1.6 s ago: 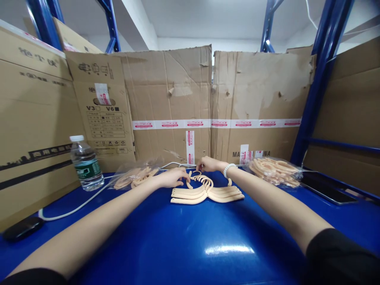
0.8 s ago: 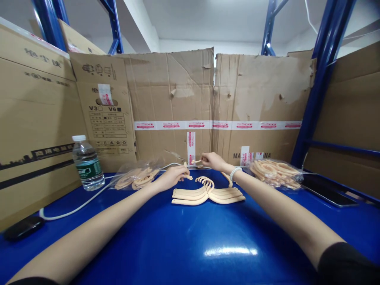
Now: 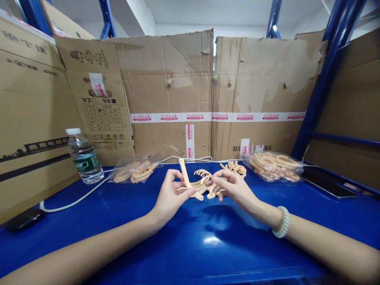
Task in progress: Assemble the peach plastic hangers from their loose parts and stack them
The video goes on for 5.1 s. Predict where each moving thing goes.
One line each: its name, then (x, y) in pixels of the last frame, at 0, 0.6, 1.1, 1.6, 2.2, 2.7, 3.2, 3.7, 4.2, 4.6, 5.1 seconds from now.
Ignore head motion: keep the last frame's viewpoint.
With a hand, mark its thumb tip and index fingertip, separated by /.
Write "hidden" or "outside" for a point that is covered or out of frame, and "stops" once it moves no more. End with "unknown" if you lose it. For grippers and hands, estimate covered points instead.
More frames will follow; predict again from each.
peach plastic hanger arm: (186, 179) (183, 190) (183, 193) (183, 194) (184, 198) (183, 196) (183, 195) (184, 197) (184, 195) (185, 188) (181, 188)
peach plastic hanger hook: (206, 180) (210, 182) (216, 181) (212, 181) (214, 180) (216, 180) (216, 179) (216, 181) (217, 182) (214, 182) (197, 176)
left hand: (197, 189)/(182, 180) (199, 196)/(191, 196) (198, 196)/(190, 198) (198, 196)/(189, 200) (199, 200)/(190, 205) (197, 197)/(189, 201) (199, 197)/(189, 200) (199, 199)/(191, 204) (202, 200)/(193, 202) (202, 198)/(193, 187) (203, 203)/(200, 194)
right hand: (211, 179)/(213, 180) (208, 197)/(209, 175) (205, 201)/(205, 198) (206, 199)/(208, 193) (205, 200)/(209, 192) (207, 197)/(209, 195) (207, 197)/(208, 196) (206, 199)/(210, 197) (204, 200)/(209, 197) (203, 202)/(206, 200) (228, 172)/(224, 173)

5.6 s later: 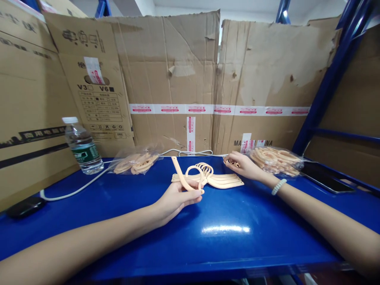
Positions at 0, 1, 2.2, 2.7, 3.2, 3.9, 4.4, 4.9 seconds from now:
peach plastic hanger arm: (182, 179) (182, 182) (186, 184) (180, 176) (187, 176) (191, 191) (197, 189) (193, 172)
peach plastic hanger hook: (196, 169) (195, 176) (203, 179) (196, 164) (206, 162) (207, 170) (207, 171) (200, 160)
peach plastic hanger arm: (230, 162) (222, 167) (221, 180) (233, 171) (224, 180) (223, 191) (216, 191) (206, 174)
stack of peach hangers: (208, 179) (208, 179) (208, 179) (208, 179) (208, 179) (208, 179) (207, 179) (201, 165)
left hand: (205, 192)/(201, 187) (206, 197)/(200, 192) (207, 201)/(198, 198) (201, 186)/(193, 183) (178, 173)/(175, 171) (179, 189)/(174, 189) (204, 209)/(197, 181) (196, 182)/(191, 167)
right hand: (227, 164)/(225, 165) (212, 186)/(212, 178) (206, 202)/(208, 196) (216, 181)/(220, 179) (235, 182)/(234, 182) (240, 190)/(241, 188) (213, 197)/(214, 175) (204, 175)/(207, 163)

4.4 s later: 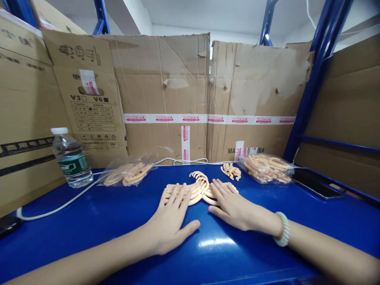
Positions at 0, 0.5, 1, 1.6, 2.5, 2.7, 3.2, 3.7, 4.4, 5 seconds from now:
peach plastic hanger arm: (191, 202) (187, 183) (185, 180) (182, 182) (182, 182) (182, 182) (182, 182) (182, 182) (182, 182) (182, 187)
peach plastic hanger hook: (201, 181) (194, 169) (193, 167) (194, 168) (194, 168) (194, 168) (194, 168) (194, 168) (194, 168) (194, 162)
peach plastic hanger arm: (211, 202) (201, 183) (201, 180) (211, 182) stops
stack of peach hangers: (201, 191) (195, 175) (193, 171) (196, 174) stops
left hand: (199, 222)/(192, 192) (191, 193)/(186, 177) (188, 188)/(184, 173) (180, 195)/(186, 195) (180, 195)/(185, 195) (180, 195)/(185, 195) (180, 195)/(185, 195) (180, 194)/(185, 192) (177, 193)/(182, 182) (176, 191)/(185, 186)
right hand: (208, 209)/(209, 184) (200, 185)/(202, 173) (198, 183)/(201, 169) (208, 204)/(202, 197) (211, 206)/(202, 196) (210, 206)/(202, 196) (211, 206)/(202, 195) (210, 206)/(201, 195) (235, 171)/(227, 169) (231, 171)/(229, 173)

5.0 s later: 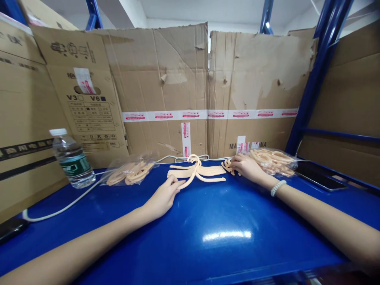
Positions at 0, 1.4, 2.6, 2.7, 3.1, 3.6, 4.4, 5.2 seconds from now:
peach plastic hanger arm: (185, 184) (182, 182) (182, 183) (182, 182) (182, 182) (181, 181) (182, 188) (187, 193)
peach plastic hanger hook: (195, 158) (194, 155) (195, 159) (195, 159) (195, 157) (193, 156) (196, 175) (199, 177)
peach plastic hanger arm: (211, 180) (212, 179) (212, 180) (212, 180) (212, 180) (211, 178) (215, 182) (220, 191)
small curved peach hanger end piece: (227, 165) (223, 167) (230, 168) (230, 168) (231, 166) (232, 162) (242, 173) (248, 188)
left hand: (178, 188)/(187, 183) (178, 183)/(183, 184) (177, 183)/(182, 184) (177, 183)/(182, 184) (176, 184)/(182, 183) (176, 183)/(182, 183) (174, 187)/(175, 191) (177, 191)/(179, 195)
right hand: (233, 166)/(231, 168) (230, 157)/(227, 161) (224, 179)/(229, 176) (225, 180)/(230, 177) (223, 181)/(228, 178) (221, 176)/(228, 172) (243, 174)/(238, 172) (246, 188)/(250, 185)

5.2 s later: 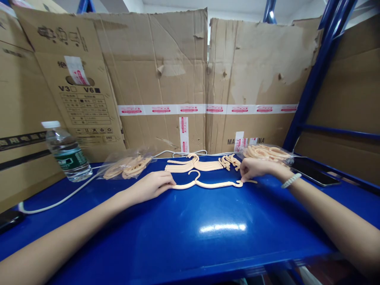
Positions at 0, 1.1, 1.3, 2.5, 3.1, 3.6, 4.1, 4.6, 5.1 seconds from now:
peach plastic hanger arm: (183, 187) (182, 180) stops
peach plastic hanger: hidden hidden hidden (195, 167) (195, 167) (195, 167) (195, 166) (194, 164) (195, 157)
small curved peach hanger end piece: (243, 182) (241, 177) (239, 176) (232, 177) stops
left hand: (174, 185)/(176, 189) (170, 179)/(173, 181) (170, 179)/(173, 181) (167, 177)/(172, 176) (167, 178)/(172, 177) (166, 177)/(172, 177) (166, 176)/(173, 176) (166, 176)/(172, 175) (171, 174)/(175, 163)
right hand: (242, 183)/(246, 180) (238, 176)/(241, 175) (237, 176)/(241, 175) (234, 166)/(234, 167) (232, 163)/(229, 164) (222, 170)/(219, 171) (220, 171)/(220, 172) (222, 171)/(223, 171) (224, 164)/(228, 165)

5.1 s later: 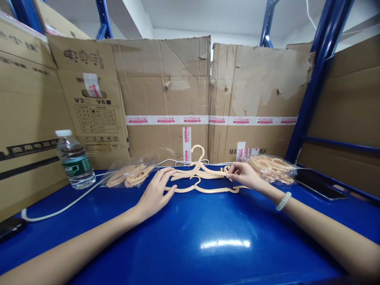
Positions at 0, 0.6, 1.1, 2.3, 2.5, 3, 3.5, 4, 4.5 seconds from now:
peach plastic hanger: (198, 167) (191, 170) (191, 170) (191, 171) (193, 174) (193, 174) (193, 172) (189, 168) (195, 187)
small curved peach hanger end piece: hidden (227, 171) (227, 172) (231, 161) (231, 166) (229, 170) (232, 165) (237, 161) (242, 189)
left hand: (174, 184)/(178, 173) (175, 183)/(179, 183) (175, 183)/(179, 183) (174, 183)/(179, 183) (174, 183)/(178, 184) (174, 184)/(178, 184) (175, 184)/(180, 185) (174, 182)/(175, 184) (172, 192)/(172, 193)
right hand: (226, 175)/(231, 176) (230, 170)/(229, 170) (232, 175)/(229, 178) (224, 176)/(225, 172) (224, 178)/(226, 178) (222, 179)/(225, 178) (219, 176)/(226, 177) (236, 158)/(233, 158) (244, 191)/(245, 191)

